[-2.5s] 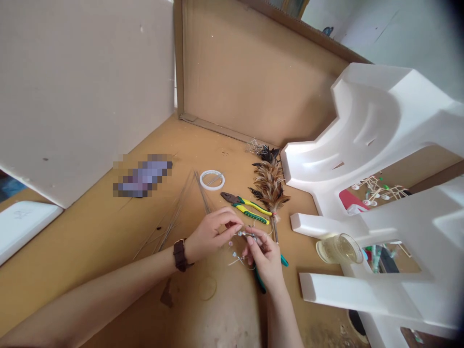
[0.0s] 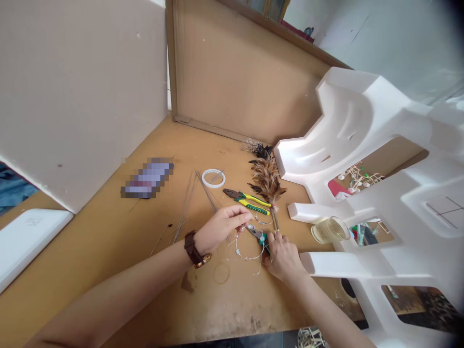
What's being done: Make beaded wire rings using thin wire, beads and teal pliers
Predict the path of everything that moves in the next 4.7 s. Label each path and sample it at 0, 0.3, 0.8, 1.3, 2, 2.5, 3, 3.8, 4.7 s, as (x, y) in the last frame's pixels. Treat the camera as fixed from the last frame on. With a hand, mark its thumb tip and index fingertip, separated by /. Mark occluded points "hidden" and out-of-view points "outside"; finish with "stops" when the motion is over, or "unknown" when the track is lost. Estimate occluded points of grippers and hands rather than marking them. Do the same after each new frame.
teal needle-nose pliers: (265, 241) (289, 235) (290, 251) (272, 247) (275, 248) (282, 253) (279, 236) (295, 232) (299, 238)
thin wire ring with blue beads: (249, 242) (248, 241) (247, 235) (248, 242) (248, 240) (251, 229) (251, 266) (259, 246) (262, 247)
left hand: (253, 216)/(252, 223) (253, 215)/(251, 223) (249, 211)/(249, 219) (252, 217)/(255, 219) (256, 224)/(258, 221) (253, 216)/(254, 215) (261, 241)/(260, 237) (262, 231)/(259, 234) (261, 235)/(259, 243)
right hand: (271, 255)/(269, 244) (296, 253)/(283, 236) (295, 274)/(285, 255) (288, 264)/(279, 241) (294, 268)/(281, 244) (300, 273)/(287, 251) (263, 244)/(266, 241) (279, 234)/(281, 230) (282, 239)/(283, 236)

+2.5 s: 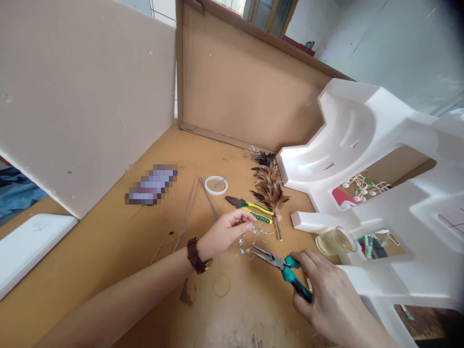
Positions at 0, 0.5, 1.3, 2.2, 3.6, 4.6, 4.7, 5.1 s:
teal needle-nose pliers: (285, 266) (280, 249) (295, 244) (300, 252) (285, 265) (286, 268) stops
thin wire ring with blue beads: (252, 239) (252, 279) (261, 257) (264, 258) (258, 253) stops
left hand: (255, 226)/(256, 224) (263, 252)/(262, 248) (264, 241)/(261, 244) (263, 246)/(260, 254) (259, 242)/(257, 252) stops
right hand: (304, 289)/(290, 263) (265, 255)/(268, 253) (282, 245)/(284, 240) (285, 250)/(286, 247) (289, 272)/(287, 259) (290, 273)/(288, 264) (291, 271)/(290, 261) (294, 269)/(291, 263)

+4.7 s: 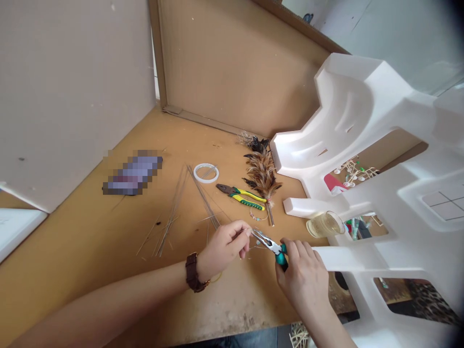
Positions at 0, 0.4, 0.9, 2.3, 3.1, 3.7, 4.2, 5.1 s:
teal needle-nose pliers: (279, 251) (280, 252) (281, 257) (290, 267) (284, 243) (279, 254) (277, 253) (297, 261)
thin wire ring with blue beads: (251, 239) (250, 239) (249, 239) (252, 236) (254, 252) (252, 251) (251, 256) (252, 259)
left hand: (251, 230)/(249, 244) (250, 231)/(251, 241) (250, 233)/(255, 235) (248, 228)/(248, 235) (253, 238)/(258, 242) (254, 239)/(256, 244) (258, 235)/(251, 246) (259, 236)/(252, 245)
right hand: (283, 255)/(281, 245) (285, 253)/(283, 248) (285, 266)/(280, 260) (287, 271)/(282, 257) (269, 244)/(271, 250) (264, 257)/(265, 260) (262, 260)/(263, 258) (284, 264)/(283, 258)

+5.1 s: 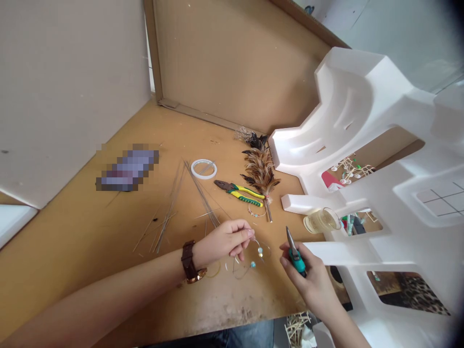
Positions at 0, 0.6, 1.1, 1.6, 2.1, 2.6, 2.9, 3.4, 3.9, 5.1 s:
teal needle-nose pliers: (295, 256) (273, 249) (269, 242) (273, 244) (276, 243) (278, 238) (281, 237) (282, 238) (284, 238) (281, 242)
thin wire ring with blue beads: (251, 254) (249, 238) (247, 233) (250, 234) (249, 234) (252, 236) stops
left hand: (257, 232)/(250, 240) (249, 225)/(247, 230) (247, 216)/(243, 225) (248, 217)/(245, 229) (252, 218)/(246, 230) (251, 221)/(246, 233) (249, 221)/(247, 234) stops
right hand: (282, 259)/(281, 253) (275, 256)/(273, 247) (272, 248)/(269, 241) (279, 249)/(274, 238) (282, 247)/(278, 236) (288, 240)/(285, 230) (292, 238)/(287, 229) (296, 237)/(291, 232) (296, 239)/(293, 233) (299, 241)/(296, 248)

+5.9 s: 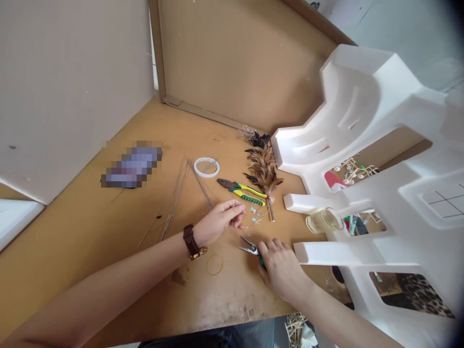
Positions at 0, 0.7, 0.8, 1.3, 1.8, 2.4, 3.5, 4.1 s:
teal needle-nose pliers: (258, 252) (243, 245) stops
thin wire ring with blue beads: (250, 218) (248, 216) (248, 217) (249, 223) (249, 230) (243, 221) (246, 215) (253, 218)
left hand: (246, 206)/(243, 215) (244, 202)/(243, 209) (244, 203)/(244, 211) (250, 214)/(247, 220) (248, 218)/(246, 224) (245, 206)/(244, 212) (237, 206)/(239, 206) (238, 210)/(242, 210)
right hand: (264, 261)/(261, 257) (240, 250)/(243, 242) (237, 252)/(242, 235) (260, 215)/(253, 214) (256, 218)/(251, 225) (252, 208)/(247, 210) (260, 209)/(256, 204) (266, 208)/(261, 210)

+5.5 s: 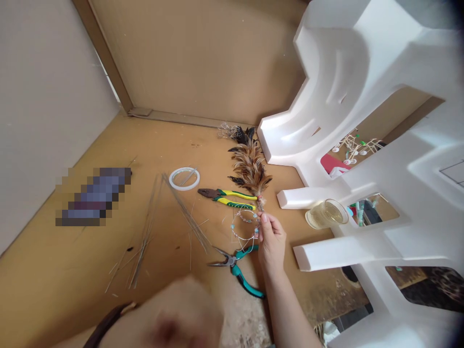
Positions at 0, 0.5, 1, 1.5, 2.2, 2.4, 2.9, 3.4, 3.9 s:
thin wire ring with blue beads: (245, 225) (232, 223) (235, 221) (233, 219) (233, 218) (233, 218) (233, 230) (238, 233) (259, 223)
left hand: (199, 300)/(206, 300) (230, 232)/(227, 236) (226, 226)/(225, 233) (224, 226)/(223, 231) (224, 225)/(223, 230) (224, 226)/(223, 231) (220, 222)/(221, 227) (221, 223)/(223, 225) unknown
right hand: (264, 217)/(257, 215) (242, 223)/(240, 217) (244, 221)/(239, 221) (245, 222)/(242, 215) (250, 219)/(252, 215) (251, 218)/(252, 214) (236, 226)/(236, 229) (249, 228)/(246, 220) (272, 214)/(271, 206)

